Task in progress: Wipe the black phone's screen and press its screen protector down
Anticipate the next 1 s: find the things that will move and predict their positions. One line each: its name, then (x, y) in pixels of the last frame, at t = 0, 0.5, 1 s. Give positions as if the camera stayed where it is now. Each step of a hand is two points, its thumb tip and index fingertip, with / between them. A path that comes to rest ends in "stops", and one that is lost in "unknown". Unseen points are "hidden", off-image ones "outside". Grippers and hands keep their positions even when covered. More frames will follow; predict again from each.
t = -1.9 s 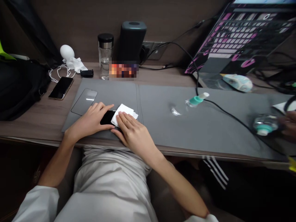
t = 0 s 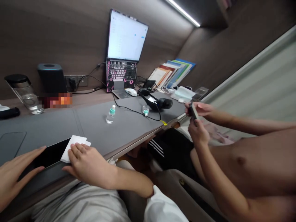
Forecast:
white cleaning tissue: (74, 149) (69, 143) (74, 151)
right hand: (57, 174)/(69, 151) (57, 163)/(64, 150) (70, 157)/(71, 154)

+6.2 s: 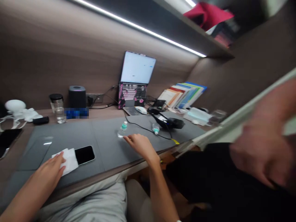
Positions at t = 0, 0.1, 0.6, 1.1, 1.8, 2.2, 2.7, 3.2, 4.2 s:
white cleaning tissue: (66, 162) (69, 163) (78, 159) (93, 156) (94, 158) (93, 153) (79, 163) (70, 168) (70, 161)
left hand: (61, 166)/(65, 157) (62, 168)/(67, 158) (93, 173)/(79, 153) (106, 172)/(95, 151) (105, 173)/(96, 152) (106, 167)/(96, 148) (89, 180)/(80, 156) (84, 191)/(72, 160) (83, 179)/(73, 153)
right hand: (125, 136)/(128, 144) (119, 138)/(120, 146) (93, 154)/(89, 145) (96, 146)/(92, 142) (94, 142)/(88, 139) (94, 143)/(88, 140) (94, 145)/(89, 142) (94, 147)/(89, 143) (92, 146)/(88, 141)

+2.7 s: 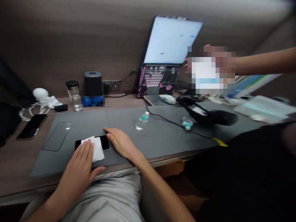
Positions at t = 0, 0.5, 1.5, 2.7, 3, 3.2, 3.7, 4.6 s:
white cleaning tissue: (93, 149) (85, 153) (85, 146) (104, 140) (106, 143) (103, 136) (106, 146) (100, 146)
left hand: (102, 166)/(93, 143) (98, 175)/(87, 146) (97, 164)/(87, 140) (115, 159)/(107, 134) (115, 161)/(108, 135) (118, 154)/(106, 134) (116, 167)/(107, 140) (111, 167)/(101, 141)

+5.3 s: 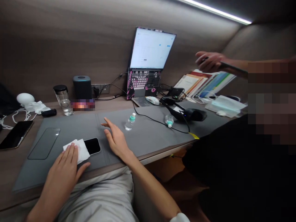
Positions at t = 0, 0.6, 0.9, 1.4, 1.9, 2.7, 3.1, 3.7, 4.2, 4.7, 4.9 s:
white cleaning tissue: (77, 151) (75, 151) (77, 158) (83, 157) (94, 152) (91, 156) (76, 150) (88, 144) (96, 146) (92, 157) (80, 157)
left hand: (87, 166)/(77, 148) (90, 168)/(77, 146) (97, 178)/(77, 154) (101, 180)/(84, 151) (112, 176)/(95, 147) (102, 177)/(90, 152) (90, 169)/(77, 146) (104, 162)/(87, 141) (115, 167)/(98, 143) (101, 178)/(92, 152) (91, 177)/(81, 153)
right hand: (104, 132)/(101, 120) (97, 143)/(93, 133) (98, 143)/(95, 134) (98, 143)/(95, 134) (100, 140)/(97, 132) (100, 140)/(94, 136) (99, 141)/(95, 136) (99, 142)/(95, 136) (98, 141)/(94, 135) stops

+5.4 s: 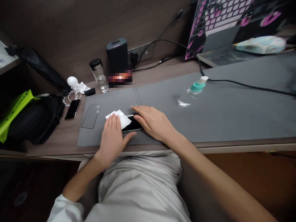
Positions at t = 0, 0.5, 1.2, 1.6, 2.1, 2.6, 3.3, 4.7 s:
white cleaning tissue: (118, 120) (134, 119) (138, 126) (135, 120) (132, 124) (127, 128) (116, 127) (115, 123)
left hand: (135, 133)/(118, 116) (149, 132)/(138, 115) (155, 143)/(138, 122) (152, 134)/(136, 115) (146, 140)/(130, 120) (141, 146)/(125, 123) (129, 143)/(115, 123) (126, 137)/(117, 119)
right hand: (134, 116)/(129, 108) (139, 113)/(132, 108) (138, 112)/(132, 110) (139, 111)/(133, 109) (137, 111)/(133, 109) (137, 111)/(132, 109) (136, 112)/(133, 110) (136, 114)/(132, 110)

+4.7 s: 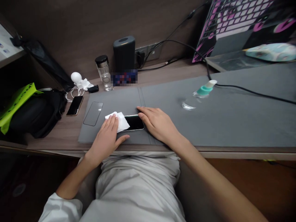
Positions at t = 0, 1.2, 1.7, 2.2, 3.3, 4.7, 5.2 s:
white cleaning tissue: (117, 121) (119, 121) (131, 120) (139, 123) (136, 121) (162, 103) hidden
left hand: (128, 136)/(119, 117) (130, 136)/(120, 117) (146, 139)/(132, 116) (158, 146)/(142, 119) (117, 132)/(117, 114) (101, 120)/(89, 108) (114, 132)/(111, 111)
right hand: (139, 113)/(136, 109) (140, 114)/(136, 110) (139, 113)/(135, 108) (141, 114)/(135, 107) (130, 133)/(133, 117) (174, 114)/(160, 107) unknown

